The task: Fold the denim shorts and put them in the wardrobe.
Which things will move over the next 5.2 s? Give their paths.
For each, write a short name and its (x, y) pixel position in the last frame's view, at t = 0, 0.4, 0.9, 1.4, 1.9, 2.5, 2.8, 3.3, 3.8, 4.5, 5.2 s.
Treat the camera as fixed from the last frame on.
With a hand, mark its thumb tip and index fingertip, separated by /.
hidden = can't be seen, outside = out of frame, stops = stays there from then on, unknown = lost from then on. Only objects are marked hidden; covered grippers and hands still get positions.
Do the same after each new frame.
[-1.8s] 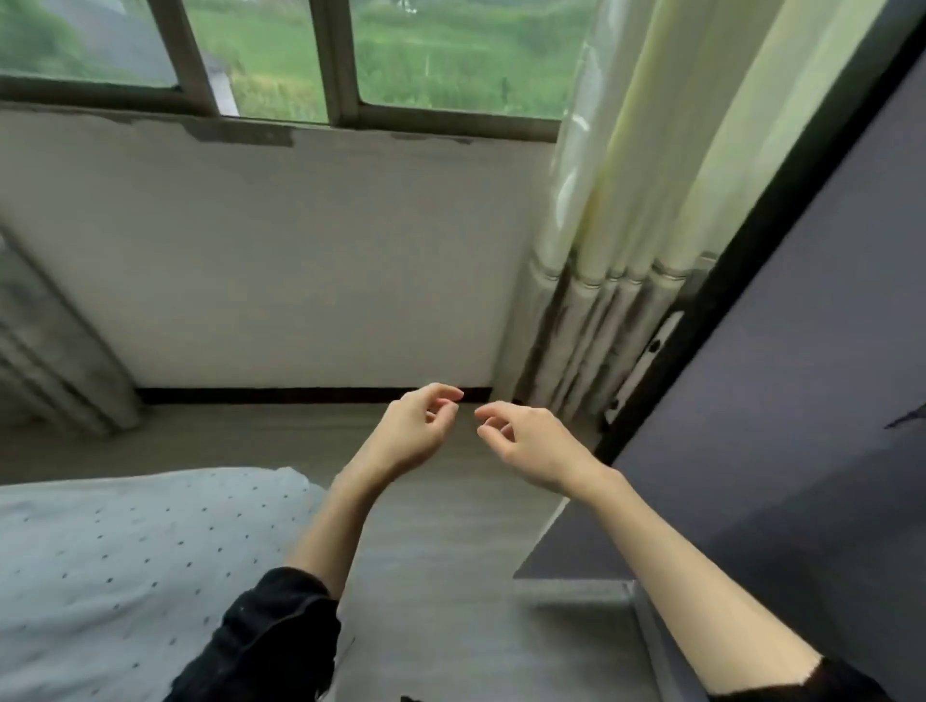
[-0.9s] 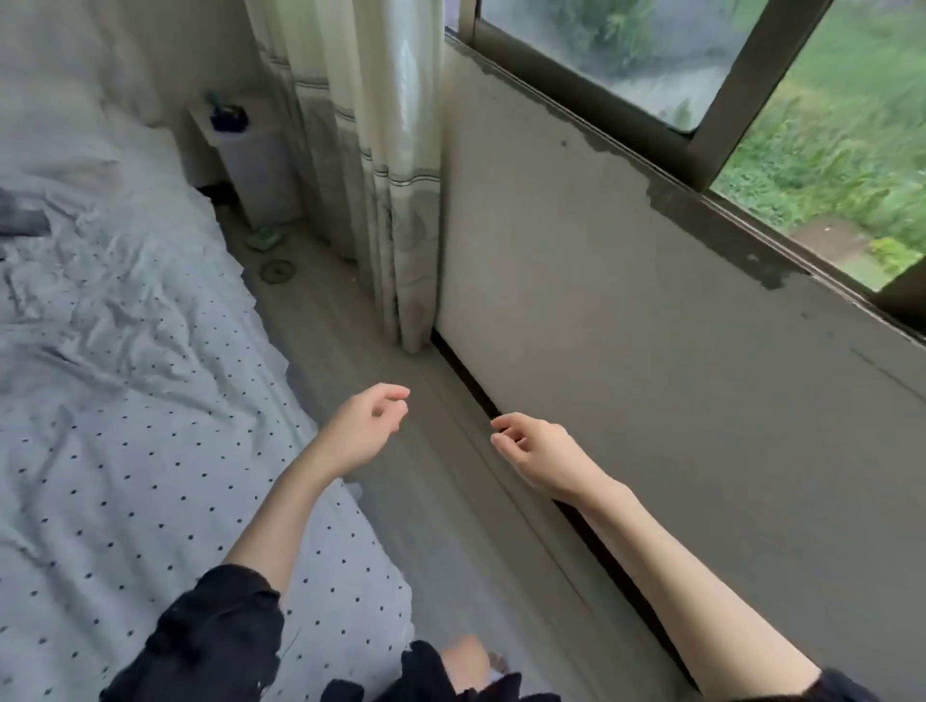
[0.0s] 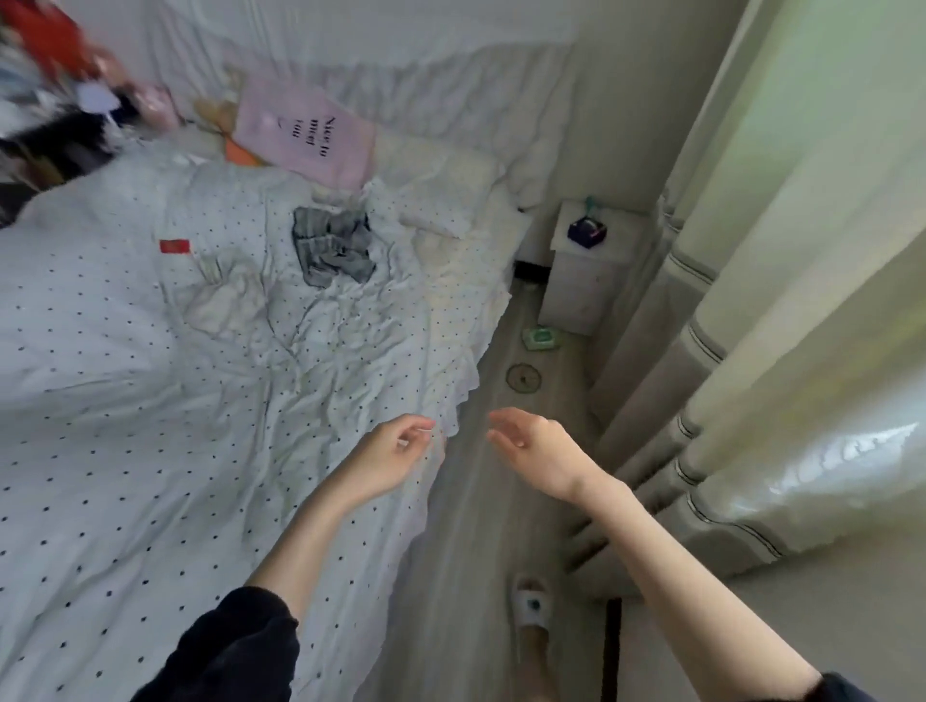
faded denim shorts: (333, 245) (333, 245) (333, 245) (333, 245) (331, 241) (296, 180) (300, 191) (352, 268) (354, 284) (353, 283) (352, 290)
left hand: (424, 431)/(436, 425) (444, 260)/(449, 258) (369, 183)/(370, 187) (331, 223)/(321, 226) (316, 263)/(319, 271) (259, 223)/(256, 212) (289, 246)/(294, 225) (371, 315)/(359, 328) (372, 312)/(369, 318) (372, 272)/(350, 290) (373, 291)/(374, 294)
right hand: (489, 429)/(483, 415) (477, 231)/(468, 234) (397, 163)/(391, 170) (346, 183)/(341, 190) (300, 215)/(305, 216) (300, 149)/(299, 150) (333, 178)/(329, 175) (374, 261)/(360, 265) (383, 285)/(369, 286) (384, 271)/(386, 276) (397, 289)/(379, 290)

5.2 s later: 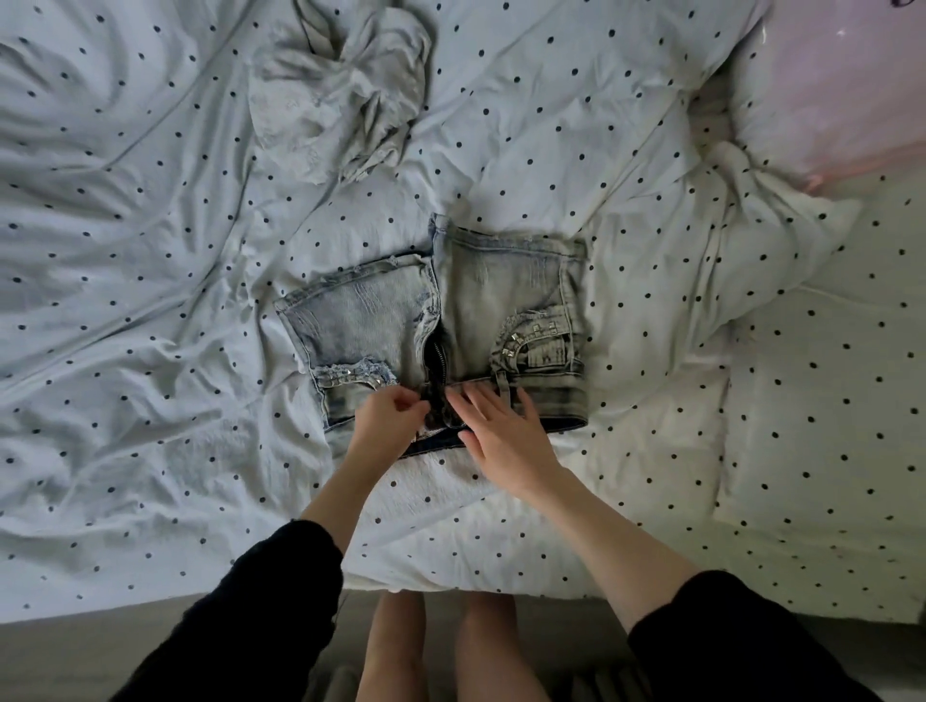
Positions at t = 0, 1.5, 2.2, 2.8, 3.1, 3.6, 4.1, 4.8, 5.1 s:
faded denim shorts: (438, 336) (502, 330) (522, 333) (519, 337) (509, 330) (512, 340) (512, 335) (526, 272) (512, 261)
left hand: (426, 400)/(423, 402) (487, 343)/(478, 315) (510, 374)/(460, 354) (512, 336)/(504, 259) (507, 326)/(494, 263) (476, 396)/(475, 359) (425, 432)/(490, 399) (484, 226)/(463, 219) (463, 221)/(431, 226)
right hand: (466, 438)/(457, 396) (593, 334)/(569, 342) (532, 411)/(539, 369) (534, 360)/(539, 285) (526, 355)/(532, 283) (527, 410)/(530, 366) (582, 438)/(544, 388) (563, 275)/(578, 277) (537, 275)/(551, 242)

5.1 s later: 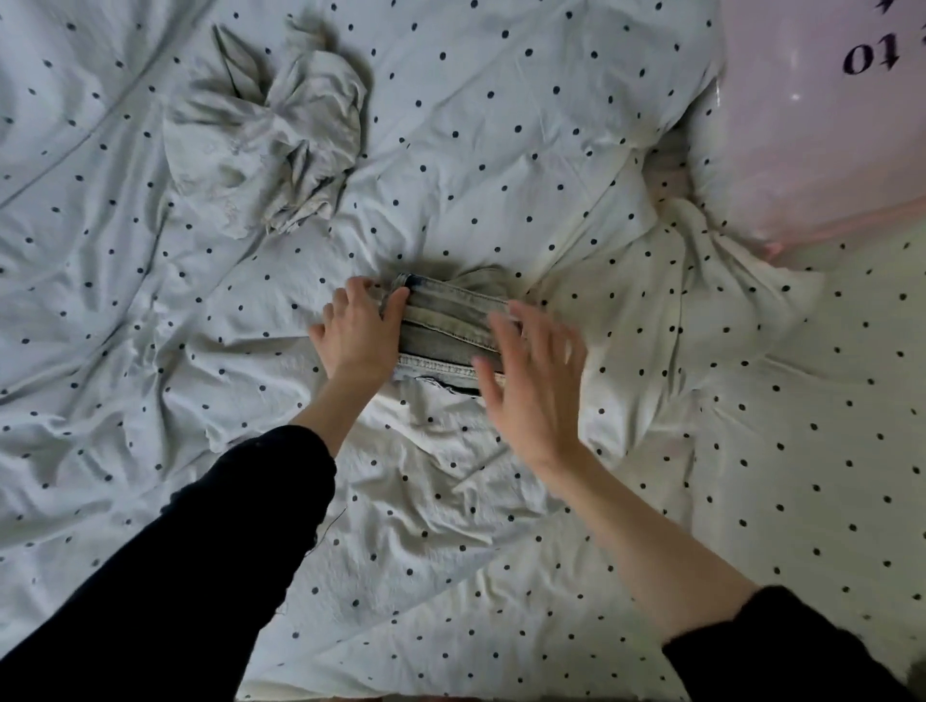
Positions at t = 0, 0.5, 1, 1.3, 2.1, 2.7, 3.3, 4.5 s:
faded denim shorts: (453, 330) (452, 328) (445, 323) (427, 357) hidden hidden hidden hidden
left hand: (400, 284)/(367, 285) (430, 355)/(410, 317) (427, 385)/(404, 325) (403, 420)/(388, 338) unknown
right hand: (480, 348)/(495, 312) (443, 396)/(448, 341) (494, 367)/(469, 321) (485, 413)/(444, 358) unknown

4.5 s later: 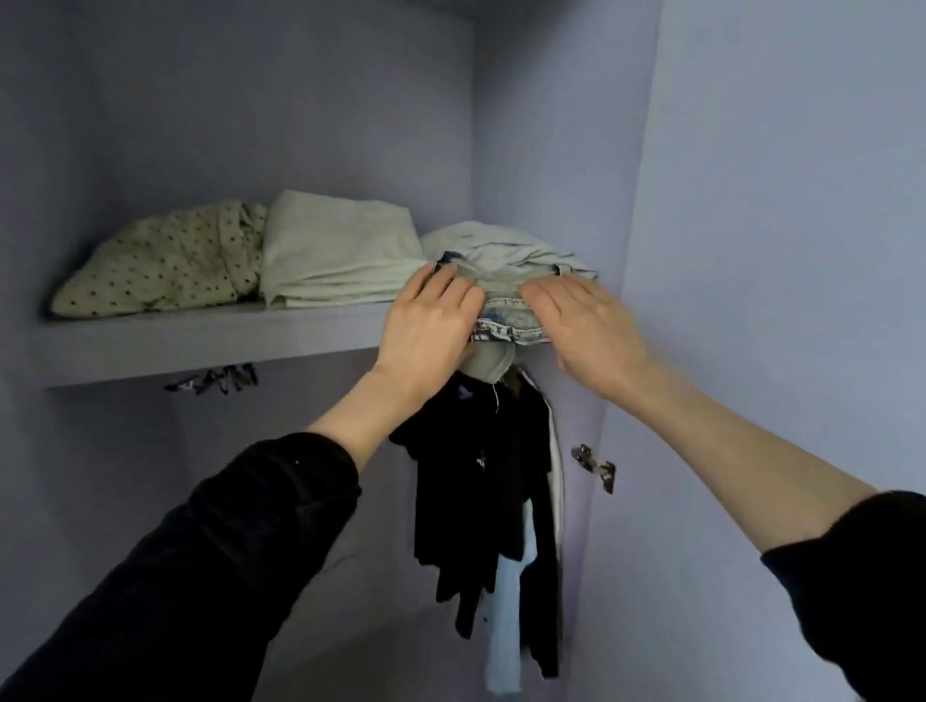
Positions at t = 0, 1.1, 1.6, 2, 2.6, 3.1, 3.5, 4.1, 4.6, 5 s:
faded denim shorts: (501, 304) (378, 232) (385, 223) (400, 217) (384, 231) (369, 244) (383, 207) (509, 237) (503, 228) (537, 222)
left hand: (454, 339)/(463, 308) (364, 252)/(370, 233) (370, 233)/(366, 213) (376, 243)/(373, 211) (368, 257)/(357, 222) (357, 269)/(359, 225) (361, 226)/(366, 184) (483, 241)/(496, 230) (471, 228)/(475, 203) (443, 264)/(429, 232)
right hand: (559, 319)/(531, 292) (385, 252)/(371, 250) (396, 234)/(384, 222) (406, 244)/(393, 219) (406, 247)/(385, 233) (392, 277)/(374, 247) (409, 206)/(394, 191) (508, 241)/(502, 249) (515, 218)/(500, 216) (489, 272)/(476, 266)

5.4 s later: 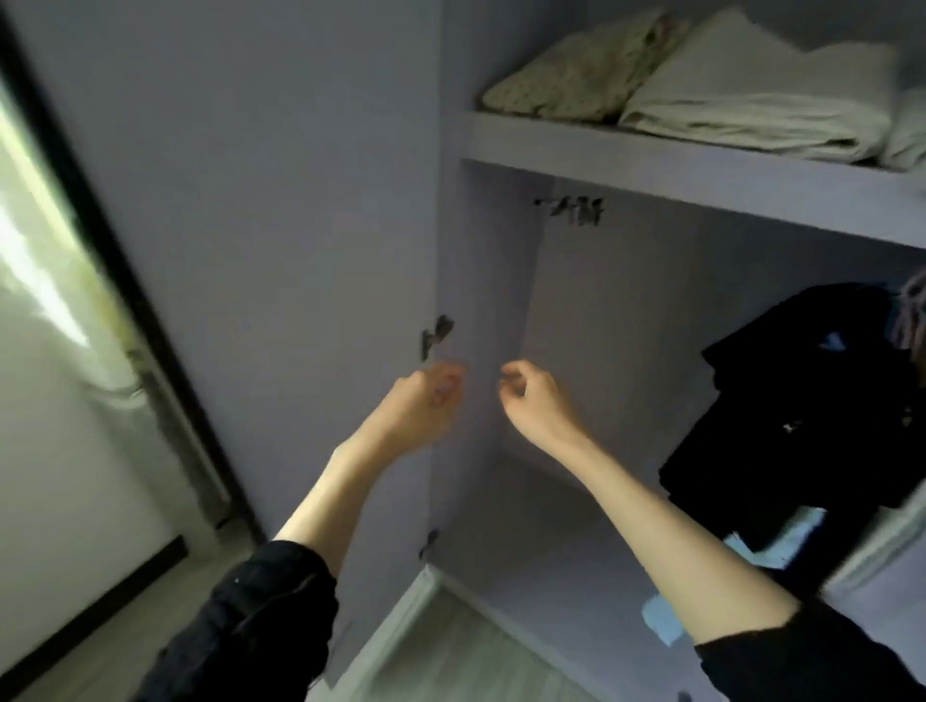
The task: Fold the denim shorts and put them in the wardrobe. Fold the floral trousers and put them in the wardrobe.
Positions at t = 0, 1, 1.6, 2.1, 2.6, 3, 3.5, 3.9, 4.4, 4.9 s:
left hand: (455, 388)/(468, 371) outside unknown
right hand: (505, 386)/(500, 371) outside unknown

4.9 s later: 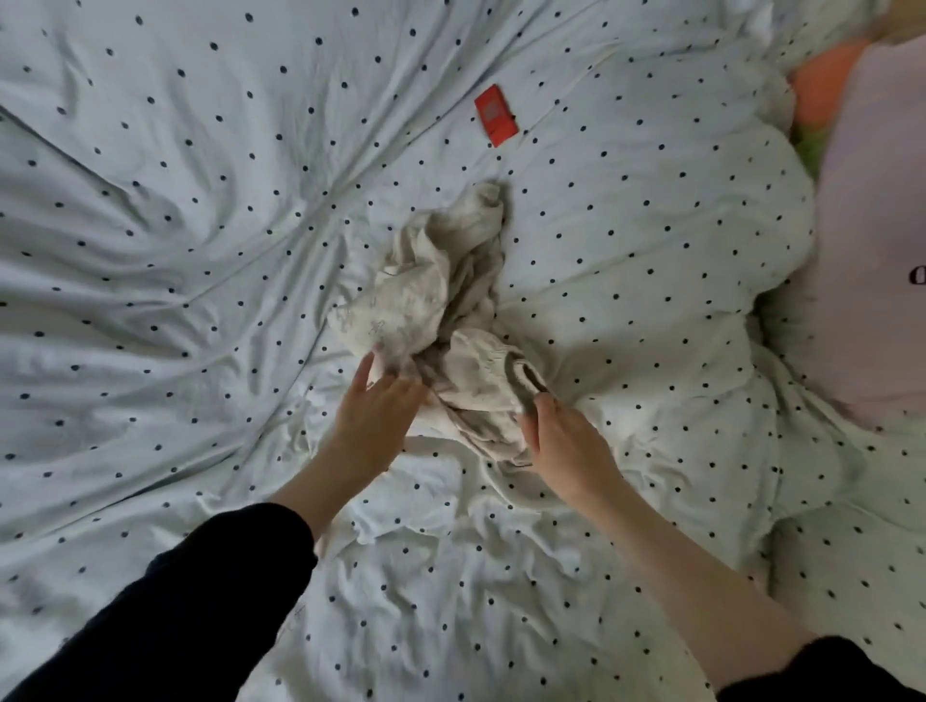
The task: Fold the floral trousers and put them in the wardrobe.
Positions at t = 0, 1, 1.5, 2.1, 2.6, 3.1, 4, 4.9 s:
cream floral trousers: (438, 321) (528, 460) hidden hidden hidden hidden hidden hidden
left hand: (388, 415)/(417, 384) (598, 644)/(604, 572) unknown
right hand: (523, 409)/(536, 404) (756, 690)/(718, 620) unknown

